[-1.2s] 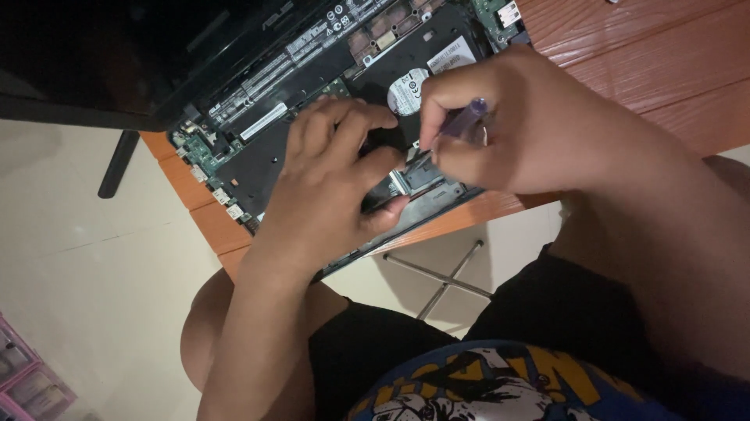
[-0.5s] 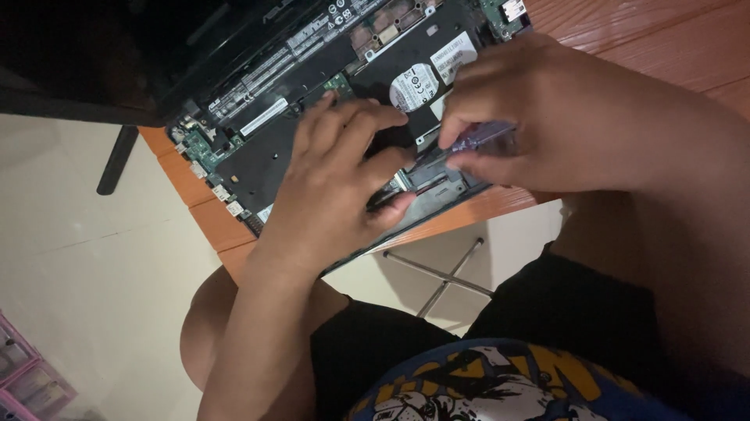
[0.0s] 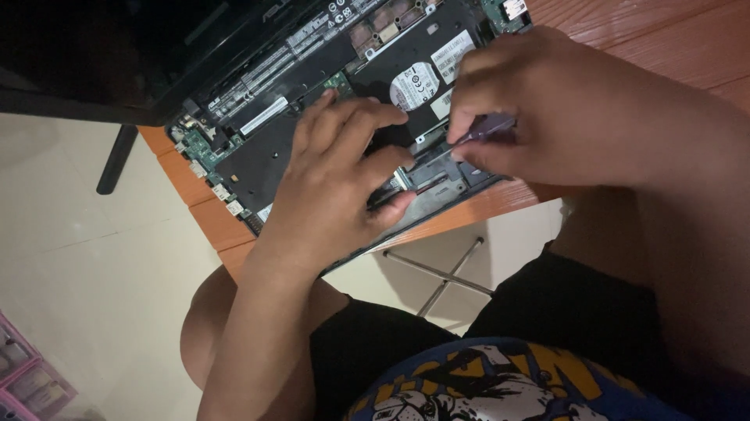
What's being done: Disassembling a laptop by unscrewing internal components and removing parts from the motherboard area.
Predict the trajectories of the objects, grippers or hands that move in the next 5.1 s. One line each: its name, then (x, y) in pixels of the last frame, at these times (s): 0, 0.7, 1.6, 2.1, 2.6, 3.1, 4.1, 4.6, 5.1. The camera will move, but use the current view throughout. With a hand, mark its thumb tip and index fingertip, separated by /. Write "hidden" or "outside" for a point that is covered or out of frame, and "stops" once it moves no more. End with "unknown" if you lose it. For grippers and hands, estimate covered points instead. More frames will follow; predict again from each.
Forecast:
purple-handled screwdriver: (471, 136) (482, 131) stops
left hand: (411, 192)/(401, 163) (415, 193)/(396, 167) (411, 188)/(399, 170) (417, 187)/(399, 166) (405, 187)/(408, 142) (411, 195)/(415, 126) (408, 193)/(410, 143) stops
right hand: (454, 152)/(460, 143) (467, 151)/(467, 143) (476, 152)/(471, 151) stops

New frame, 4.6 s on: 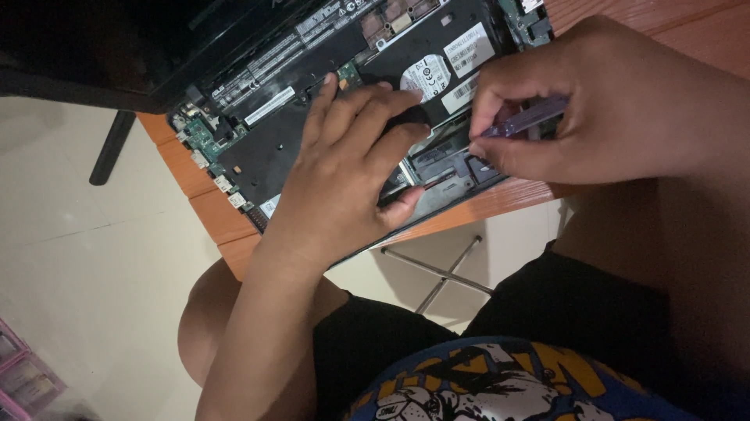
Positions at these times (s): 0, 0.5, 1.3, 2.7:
purple-handled screwdriver: (497, 130) (495, 131) (495, 132) (476, 144)
left hand: (414, 188)/(421, 135) (414, 188)/(419, 137) (414, 190)/(421, 136) (419, 189)/(403, 162)
right hand: (488, 151)/(480, 143) (486, 150)/(481, 142) (484, 150)/(483, 145) (456, 167)/(463, 152)

